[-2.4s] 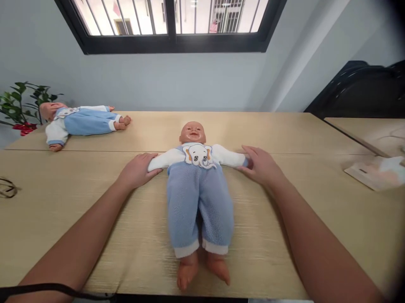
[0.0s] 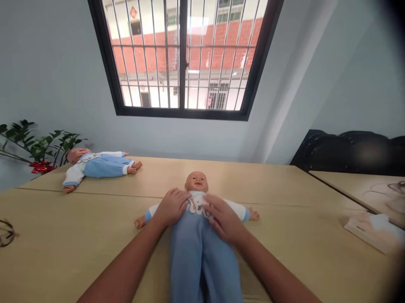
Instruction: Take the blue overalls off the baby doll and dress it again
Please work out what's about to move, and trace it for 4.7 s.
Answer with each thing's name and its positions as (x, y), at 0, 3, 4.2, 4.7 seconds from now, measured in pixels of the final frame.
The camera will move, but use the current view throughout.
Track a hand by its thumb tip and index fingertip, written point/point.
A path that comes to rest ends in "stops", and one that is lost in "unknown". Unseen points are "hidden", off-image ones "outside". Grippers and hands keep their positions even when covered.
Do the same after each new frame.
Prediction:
baby doll in white and blue: (201, 231) (279, 178) stops
left hand: (188, 202)/(194, 196) (182, 202)/(182, 197) (128, 165)/(128, 163) (133, 174)/(132, 169)

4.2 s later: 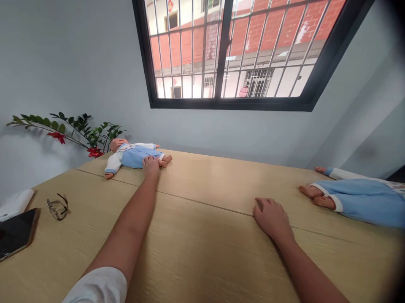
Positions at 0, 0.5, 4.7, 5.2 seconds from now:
baby doll in white and blue: (134, 156) (134, 157) (264, 294) (271, 295)
blue overalls with elephant bib: (139, 157) (139, 159) outside hidden
left hand: (159, 159)/(159, 157) (163, 169)/(162, 164) (238, 222)/(250, 220) (241, 208)/(244, 206)
right hand: (258, 205)/(256, 200) (260, 205)/(257, 200) (268, 237)/(272, 233) (290, 270)/(294, 278)

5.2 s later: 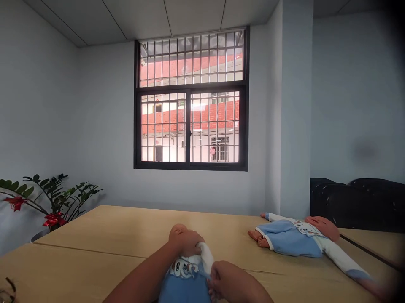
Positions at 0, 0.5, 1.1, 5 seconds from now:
baby doll in white and blue: (185, 271) (194, 277) (186, 276) (201, 296)
blue overalls with elephant bib: (185, 286) (191, 292) (191, 293) outside
left hand: (199, 253)/(202, 251) (210, 259)/(209, 253) (173, 259)/(171, 258) (181, 278)/(191, 271)

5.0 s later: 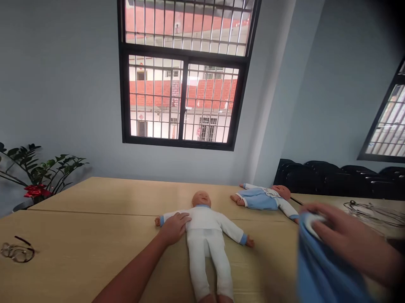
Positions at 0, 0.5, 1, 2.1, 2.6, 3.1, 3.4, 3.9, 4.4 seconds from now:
baby doll in white and blue: (205, 231) (206, 240) (205, 224) stops
blue overalls with elephant bib: (326, 265) (200, 225) (194, 245) (210, 273) (209, 276) (208, 273) (216, 275) (215, 260) (213, 260)
left hand: (185, 225)/(192, 220) (178, 214)/(177, 225) (196, 279)/(193, 242) (188, 238)/(192, 231) (192, 229)/(193, 230) (200, 229)/(197, 233) (203, 265)/(205, 258) (196, 228)/(204, 233) (193, 225)/(198, 225)
right hand: (308, 216)/(300, 214) (217, 253)/(200, 242) (211, 222)/(204, 211) (229, 267)/(236, 273) (204, 221)/(205, 226) (206, 249)/(198, 241) (209, 228)/(203, 224) (211, 230)/(204, 224) (210, 251)/(199, 237)

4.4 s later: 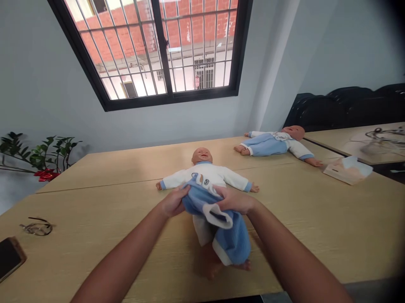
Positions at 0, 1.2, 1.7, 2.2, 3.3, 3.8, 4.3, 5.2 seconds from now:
baby doll in white and blue: (205, 178) (205, 178) (205, 178) (205, 178) (208, 184) (208, 189) (208, 185) (207, 176)
blue overalls with elephant bib: (216, 215) (219, 225) (224, 241) (232, 243) (234, 248) (238, 257) (235, 250) (203, 238)
left hand: (191, 185)/(199, 184) (199, 207)/(192, 184) (200, 239)/(207, 214) (201, 244)/(206, 199) (222, 259)/(227, 258) (229, 288)/(239, 285) (218, 262)/(226, 258) (182, 203)/(177, 209)
right hand: (212, 209)/(200, 195) (207, 203)/(196, 195) (208, 225)/(198, 219) unknown

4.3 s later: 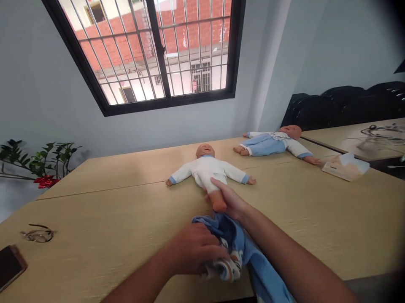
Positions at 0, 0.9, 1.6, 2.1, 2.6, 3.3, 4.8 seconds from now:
baby doll in white and blue: (209, 185) (208, 177) (210, 176) (209, 177) (206, 178) (217, 183) (217, 187)
blue overalls with elephant bib: (237, 248) (205, 238) (201, 228) (202, 230) (206, 211) (221, 196) (220, 200)
left hand: (221, 261)/(229, 257) (184, 204)/(178, 210) (193, 210)/(191, 192) (194, 207)/(190, 193) (176, 202)/(175, 200) (198, 246)/(190, 225) (205, 169)/(208, 171)

